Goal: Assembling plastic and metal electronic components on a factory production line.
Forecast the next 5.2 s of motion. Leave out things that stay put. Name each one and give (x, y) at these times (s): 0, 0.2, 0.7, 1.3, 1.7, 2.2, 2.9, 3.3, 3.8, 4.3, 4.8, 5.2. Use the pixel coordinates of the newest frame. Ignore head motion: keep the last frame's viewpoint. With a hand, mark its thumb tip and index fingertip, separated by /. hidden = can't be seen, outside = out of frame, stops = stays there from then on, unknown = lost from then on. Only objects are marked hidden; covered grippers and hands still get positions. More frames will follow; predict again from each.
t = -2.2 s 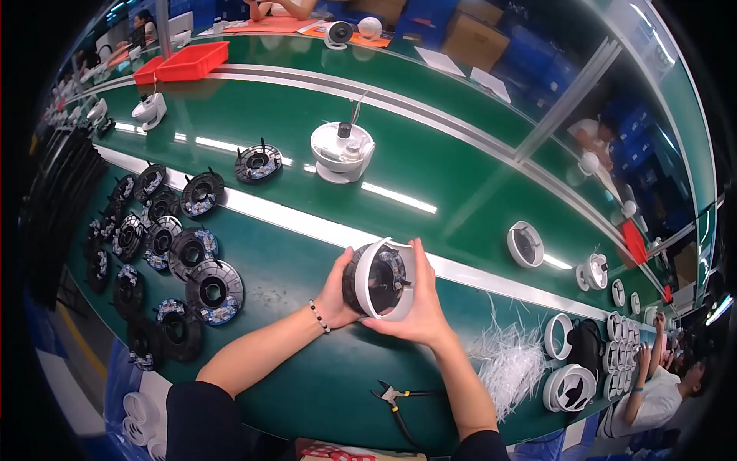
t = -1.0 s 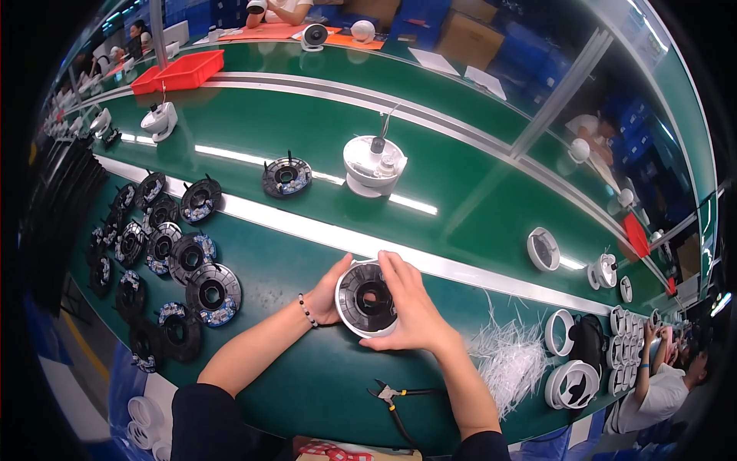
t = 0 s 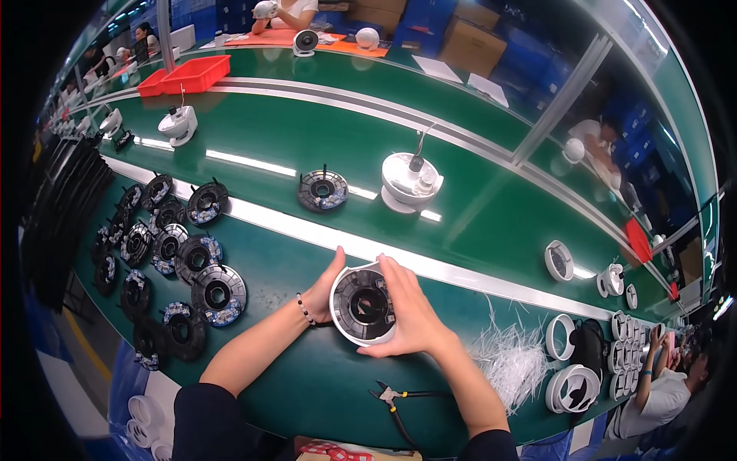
black disc with circuit board: (366, 305) (368, 299) (366, 296) (352, 280) (343, 238) (302, 171) (442, 225) stops
white plastic ring: (364, 305) (366, 299) (365, 297) (351, 281) (342, 236) (302, 172) (445, 227) stops
white motor base with wires: (410, 181) (410, 181) (410, 181) (410, 181) (410, 181) (410, 181) (484, 221) (437, 328) (440, 333) (484, 343) (448, 309) (325, 153)
black and yellow cutting pliers: (396, 400) (396, 400) (396, 400) (396, 400) (396, 400) (394, 399) (530, 387) (504, 338) (481, 336) (592, 353) (407, 425) (384, 416)
left hand: (341, 246)/(384, 268) (350, 261)/(379, 272) (354, 262)/(383, 271) (315, 244)/(366, 250) (302, 215)/(331, 208) (277, 158)/(276, 158) (473, 229)/(460, 207) (418, 336)/(414, 304) (436, 304)/(437, 301) (503, 346)/(530, 322) (418, 300)/(422, 290) (304, 160)/(307, 158)
right hand: (366, 349)/(382, 257) (363, 337)/(393, 253) (348, 328)/(401, 262) (335, 314)/(386, 246) (358, 318)/(411, 259) (405, 435)/(427, 391) (508, 427)/(527, 381) (506, 378)/(520, 334) (487, 373)/(497, 330) (563, 388)/(590, 349) (432, 450)/(432, 418) (406, 443)/(404, 409)

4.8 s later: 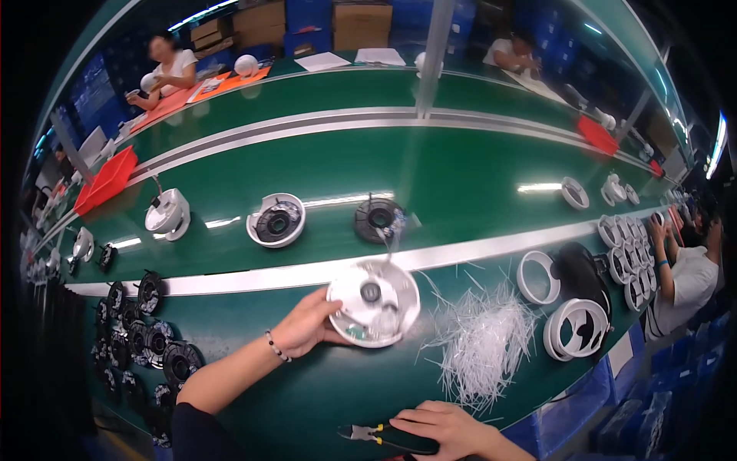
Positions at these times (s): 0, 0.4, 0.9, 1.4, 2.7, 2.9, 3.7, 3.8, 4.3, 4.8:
white motor base with wires: (372, 302) (212, 201) (235, 219) stops
black and yellow cutting pliers: (378, 434) (365, 427) (355, 430) stops
black disc with circuit board: (380, 220) (380, 220) (380, 220) (426, 226) (255, 324) (255, 328) (249, 351) (248, 352) (241, 354) (222, 355)
white plastic ring: (538, 277) (538, 277) (538, 277) (543, 272) (290, 322) (259, 336) (233, 354) (232, 356) (225, 355) (211, 356)
left hand: (343, 302)/(352, 287) (205, 215)/(211, 210) (318, 281)/(304, 244) (415, 219)/(405, 209) (254, 342)/(233, 328) (262, 345)/(239, 324) (227, 328)/(256, 318) (221, 328)/(256, 318) (211, 329)/(256, 319) (204, 332)/(237, 317)
right hand: (422, 452)/(403, 422) (401, 447)/(381, 415) (506, 354)/(511, 345) (536, 291)/(538, 291) (300, 338)/(322, 268) (271, 351)/(289, 285) (257, 383)/(247, 306) (256, 385)/(244, 308) (252, 384)/(239, 306) (241, 384)/(212, 322)

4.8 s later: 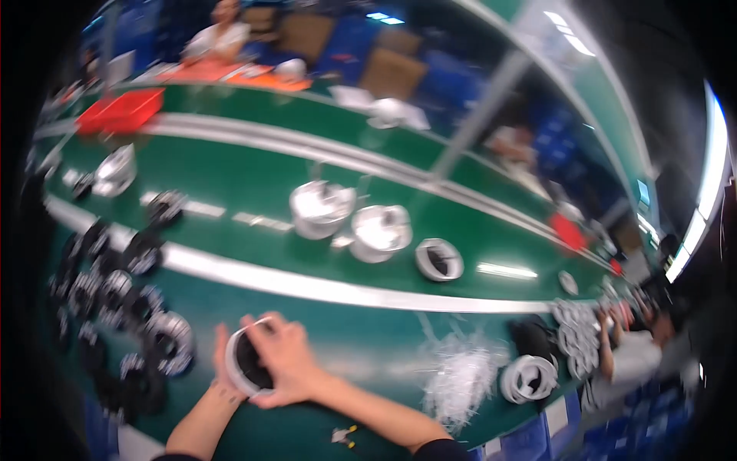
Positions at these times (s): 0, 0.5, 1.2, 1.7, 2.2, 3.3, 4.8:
black and yellow cutting pliers: (350, 437) (350, 437) (350, 437) (350, 437) hidden (453, 402) (498, 334)
black disc with circuit board: (253, 357) (256, 349) (332, 329) (338, 331) (274, 216) (341, 226) (341, 226)
white plastic ring: (252, 358) (255, 352) (331, 334) (336, 334) (274, 215) (341, 226) (341, 226)
white motor base with wires: (321, 207) (321, 207) (321, 207) (321, 207) (321, 207) (408, 277) (323, 343)
left hand: (221, 325)/(270, 318) (220, 325)/(261, 314) (306, 314)/(308, 308) (316, 322)/(315, 310) (251, 192)/(249, 213) (367, 308)/(376, 298) (387, 309)/(395, 290)
right hand: (262, 391)/(249, 318) (246, 378)/(252, 310) (358, 302)/(350, 313) (366, 297)/(358, 303) outside/(335, 409) (442, 435)/(445, 399) (457, 358)/(480, 311)

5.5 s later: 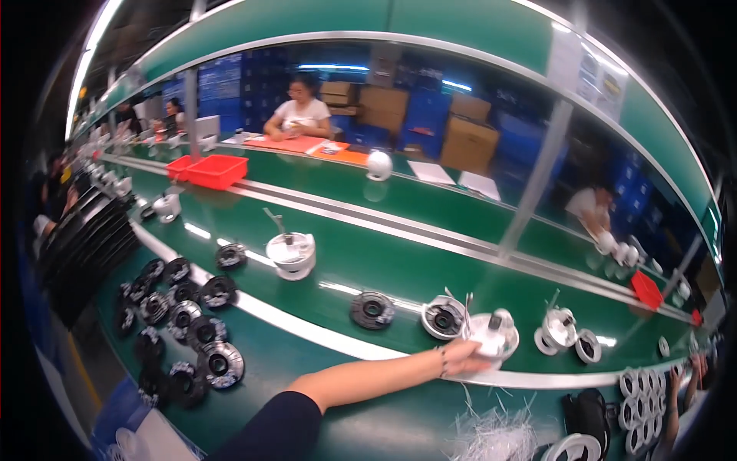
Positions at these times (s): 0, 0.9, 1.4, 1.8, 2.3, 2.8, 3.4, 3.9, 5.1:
white motor base with wires: (491, 338) (508, 331) stops
black disc with circuit board: (372, 309) (372, 309) (390, 316) (335, 333) (313, 331) (301, 325) (256, 314) (215, 302) (194, 281)
white plastic ring: (575, 452) (563, 456) (599, 452) (382, 418) (357, 396) (351, 397) (283, 335) (258, 328) (208, 290)
left hand: (481, 345)/(485, 343) (331, 288)/(338, 267) (380, 315)/(377, 299) (342, 344)/(340, 321) (329, 350)/(328, 329) (316, 343)/(315, 323) (280, 326)/(294, 318) (256, 309)/(294, 325) (217, 289)/(238, 290)
right hand: outside outside outside (407, 400)/(417, 403) (346, 429)/(374, 375) (343, 428)/(376, 373) (274, 365)/(328, 323) (261, 365)/(310, 318) (226, 371)/(256, 316)

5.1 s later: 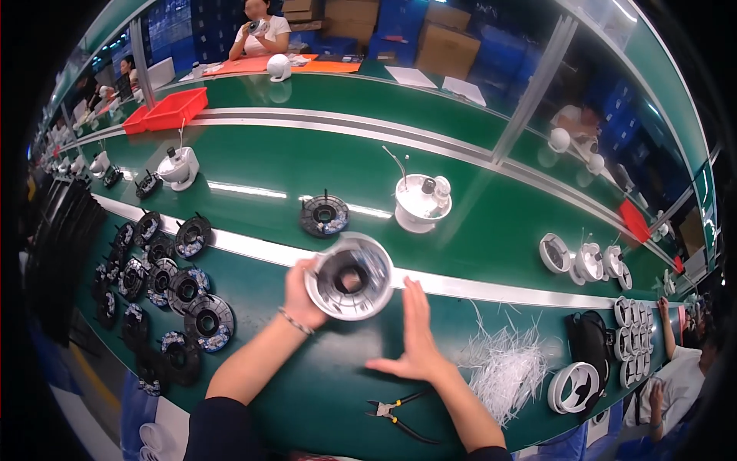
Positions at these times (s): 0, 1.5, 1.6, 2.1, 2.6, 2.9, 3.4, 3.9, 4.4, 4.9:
black and yellow cutting pliers: (394, 410) (464, 402) (462, 405) (415, 316) (400, 314) (540, 326) (468, 366) (403, 392) (354, 405) (362, 402)
black disc with circuit board: (349, 278) (275, 227) stops
white plastic ring: (349, 277) (275, 227) stops
white motor base with wires: (421, 202) (432, 220) (417, 248) (358, 325) (352, 326) (342, 321) (377, 322) (475, 228) (476, 254) (476, 254)
black disc with circuit board: (324, 216) (324, 216) (324, 216) (324, 216) (324, 216) (324, 216) (324, 216) (324, 216) (409, 238) (243, 266)
left hand: (313, 258)/(342, 250) (420, 227)/(407, 207) (400, 253)/(393, 229) (330, 308)/(323, 302) (328, 305)/(316, 305) (361, 294)/(370, 286) (368, 307)/(373, 302) (480, 222)/(476, 226) (438, 263)/(448, 249) (275, 293)/(280, 267)
right hand: (370, 362)/(409, 286) (468, 444)/(444, 404) (467, 444)/(439, 401) (428, 318)/(403, 282) (409, 320)/(389, 296) (500, 344)/(516, 288) (390, 439)/(374, 410) (360, 423)/(352, 393) (361, 427)/(351, 397) (363, 419)/(353, 392)

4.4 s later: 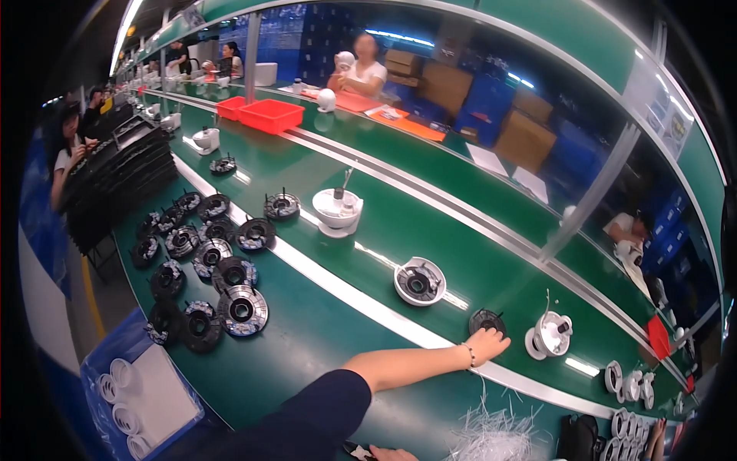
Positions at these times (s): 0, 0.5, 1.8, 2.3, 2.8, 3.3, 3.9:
black and yellow cutting pliers: (364, 454) (370, 454) (360, 434) (362, 437) (361, 400) (310, 382) (306, 389)
black disc with circuit board: (486, 325) (319, 299) (284, 278) stops
black disc with circuit board: (281, 206) (281, 206) (265, 344) (272, 336) stops
left hand: (491, 351)/(504, 341) (340, 332)/(357, 312) (273, 380)/(282, 357) (290, 373)/(288, 345) (164, 390)/(154, 381) (283, 304)/(286, 290) (239, 345)/(256, 332)
right hand: outside/(375, 447) outside/(380, 444) (371, 455)/(370, 430) (370, 458)/(371, 431) (375, 427)/(372, 399) (287, 423)/(289, 385) (263, 436)/(253, 412)

